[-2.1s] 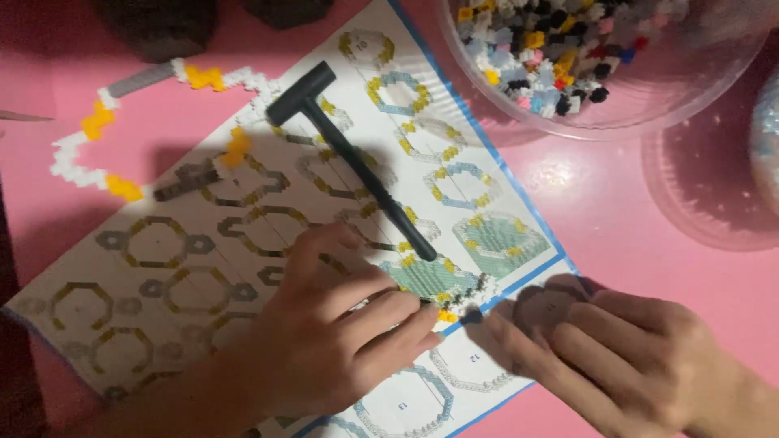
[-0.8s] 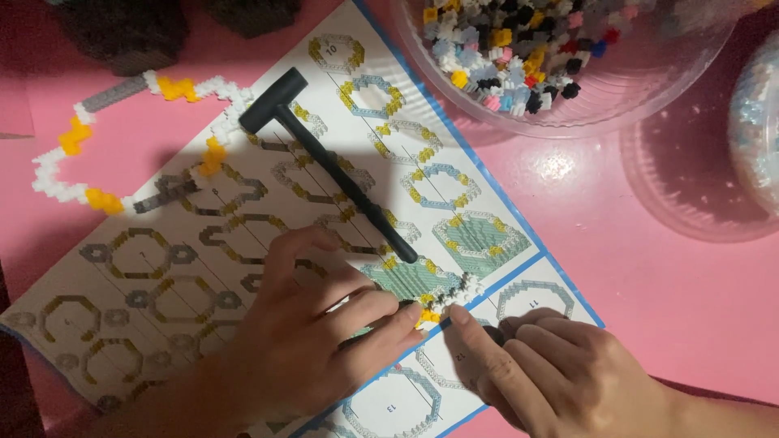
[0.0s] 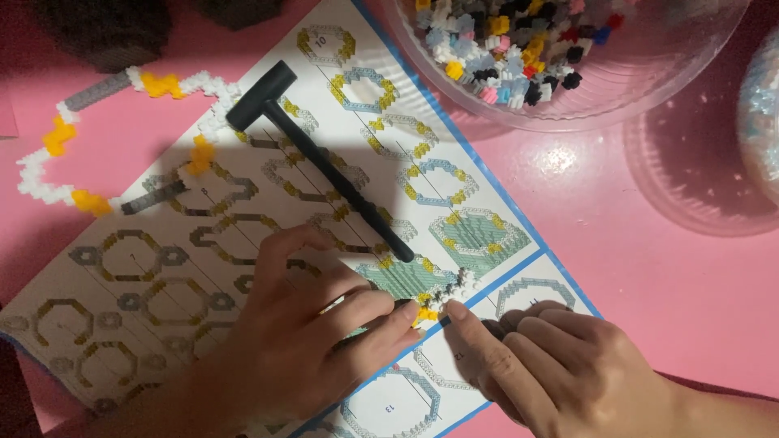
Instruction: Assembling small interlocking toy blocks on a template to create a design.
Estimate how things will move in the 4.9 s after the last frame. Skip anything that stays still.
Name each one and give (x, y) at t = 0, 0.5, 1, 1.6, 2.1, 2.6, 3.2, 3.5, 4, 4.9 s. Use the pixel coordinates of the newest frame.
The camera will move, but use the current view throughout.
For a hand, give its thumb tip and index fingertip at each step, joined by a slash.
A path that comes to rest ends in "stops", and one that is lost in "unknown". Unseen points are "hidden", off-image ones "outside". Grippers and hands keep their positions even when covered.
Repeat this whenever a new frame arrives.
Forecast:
white, yellow and grey block strip: (425, 313) (425, 314) (424, 314) (425, 317) (404, 327) (404, 327) (424, 348) (434, 375) outside (425, 426)
left hand: (426, 323)/(409, 314) (427, 324)/(409, 312) (426, 322)/(409, 313) (431, 342)/(409, 321) outside/(476, 420) outside/(476, 436) (408, 346)/(419, 351) (390, 354)/(408, 327) (428, 363)/(453, 358) (426, 350)/(429, 393)
right hand: (483, 345)/(464, 302) (486, 356)/(464, 298) (492, 354)/(474, 297) (465, 396)/(477, 388) (499, 422)/(512, 431) (479, 425)/(527, 420) (465, 342)/(472, 300) (499, 361)/(491, 330) (474, 387)/(457, 355) (471, 374)/(462, 360)

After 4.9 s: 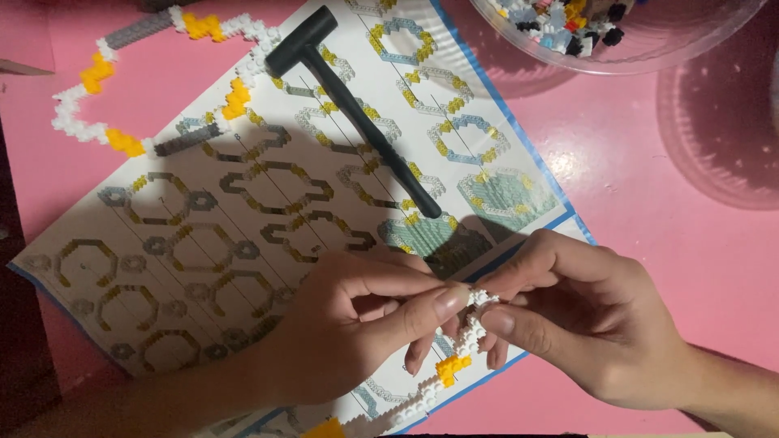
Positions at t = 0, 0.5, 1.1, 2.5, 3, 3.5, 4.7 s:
left hand: (456, 295)/(454, 341) (461, 294)/(432, 359) (462, 292)/(450, 338) (455, 288)/(433, 343) (454, 289)/(444, 340) (457, 290)/(429, 349) (456, 292)/(432, 342)
right hand: (498, 323)/(489, 310) (494, 322)/(492, 311) (506, 311)/(481, 294) (499, 310)/(485, 306) (497, 312)/(489, 311) (500, 311)/(496, 314) (494, 309)/(489, 309)

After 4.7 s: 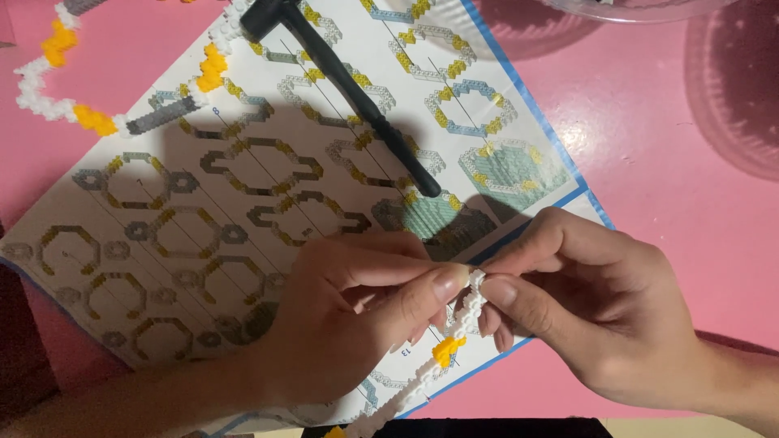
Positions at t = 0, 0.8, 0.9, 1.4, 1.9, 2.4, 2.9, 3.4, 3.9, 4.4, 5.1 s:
white, yellow and grey block strip: (447, 350) (446, 349) (446, 348) (451, 349) (443, 331) (452, 338) (462, 329) (472, 323) (450, 333) (452, 324) (480, 313)
left hand: (456, 277)/(431, 331) (457, 277)/(448, 331) (459, 278)/(445, 333) (462, 287)/(452, 309) (468, 299)/(474, 281) (478, 311)/(468, 304) (476, 311)/(461, 323) (473, 309)/(458, 331) (465, 301)/(477, 286) (465, 300)/(469, 287) (471, 308)/(461, 320)
right hand: (498, 295)/(493, 295) (495, 297)/(493, 296) (496, 298)/(491, 298) (502, 295)/(491, 266) (503, 326)/(492, 288) (503, 316)/(495, 307) (491, 328)/(484, 311) (482, 327)/(485, 319) (502, 304)/(501, 300) (505, 300)/(497, 296) (478, 330)/(484, 318)

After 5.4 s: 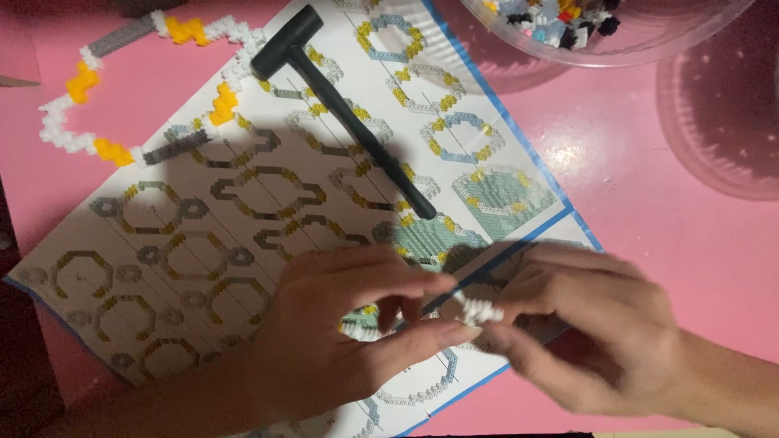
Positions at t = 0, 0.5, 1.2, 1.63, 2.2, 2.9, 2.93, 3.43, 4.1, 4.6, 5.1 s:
white, yellow and grey block strip: (475, 314) (473, 279) (474, 272) (474, 270) (477, 273) (480, 281) (481, 281) (480, 294) (480, 291) (480, 294) (467, 282)
left hand: (469, 323)/(453, 296) (463, 290)/(441, 276) (460, 286)/(442, 276) (462, 286)/(447, 273) (462, 288)/(451, 270) (464, 290)/(446, 282) (464, 291)/(445, 282) (465, 307)/(442, 291) (457, 308)/(443, 292) (461, 309)/(443, 297) (452, 294)/(431, 284)
right hand: (490, 328)/(493, 316) (543, 265)/(562, 236) (530, 277)/(550, 224) (519, 284)/(512, 221) (567, 266)/(534, 231) (615, 229)/(631, 217) (637, 199)/(669, 205) outside outside outside (642, 279)/(624, 253)

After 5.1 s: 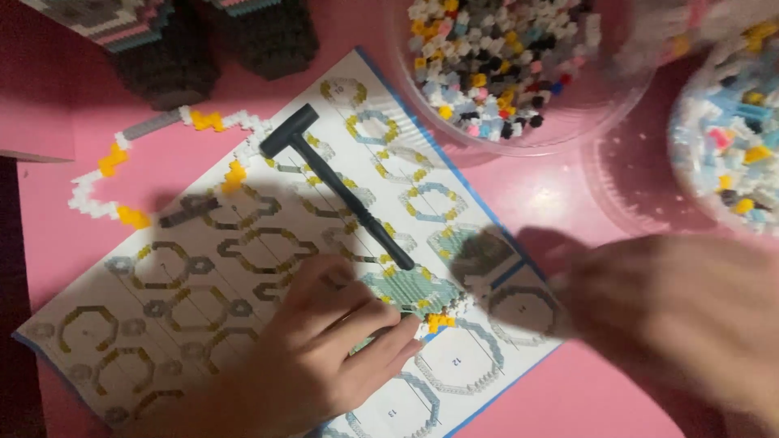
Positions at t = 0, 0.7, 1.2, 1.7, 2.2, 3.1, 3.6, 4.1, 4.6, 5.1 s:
white, yellow and grey block strip: (438, 321) (433, 310) (434, 309) (435, 311) (435, 309) (434, 309) (434, 309) (432, 310) (426, 313) (420, 315)
left hand: (425, 332)/(407, 324) (420, 328)/(410, 312) (425, 328)/(414, 316) (425, 326)/(415, 313) (424, 323)/(414, 314) (422, 322)/(413, 312) (421, 326)/(411, 314) (421, 323)/(410, 314) (410, 317)/(407, 316) (398, 309)/(399, 317)
right hand: (590, 314)/(574, 291) (532, 257)/(522, 210) (548, 263)/(527, 217) (546, 258)/(532, 226) (546, 265)/(532, 230) stops

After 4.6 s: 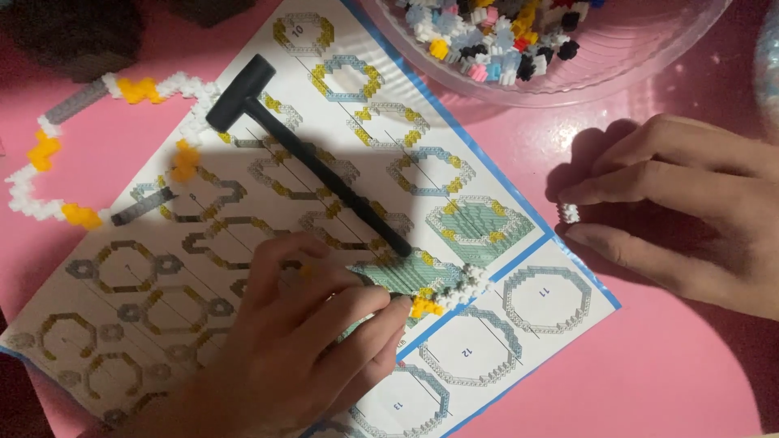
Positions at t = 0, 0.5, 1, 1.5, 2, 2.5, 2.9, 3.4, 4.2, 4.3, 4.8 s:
white, yellow and grey block strip: (425, 305) (417, 311) (408, 317) (389, 327) (394, 326) (394, 325) (393, 326) (391, 326) (393, 329) (398, 329) (402, 328)
small white block: (568, 213) (567, 212) (554, 233) (467, 319) (463, 325) (459, 323) (458, 321) (458, 319) stops
left hand: (406, 311)/(402, 310) (390, 304)/(391, 314) (378, 319)/(389, 313) (356, 318)/(361, 319) (403, 306)/(369, 317) (405, 299)/(368, 318) (401, 300)/(365, 316) (403, 304)/(367, 315) (402, 298)/(375, 317) (404, 287)/(377, 314) (382, 279)/(370, 316)
right hand: (580, 238)/(564, 199) (580, 240)/(563, 197) (560, 262)/(549, 228) (483, 342)/(474, 302) (475, 344)/(471, 318) (468, 340)/(466, 310) (467, 336)/(465, 305) (465, 334)/(464, 304) (443, 323)/(454, 311) (441, 320)/(455, 307) (482, 336)/(453, 322)

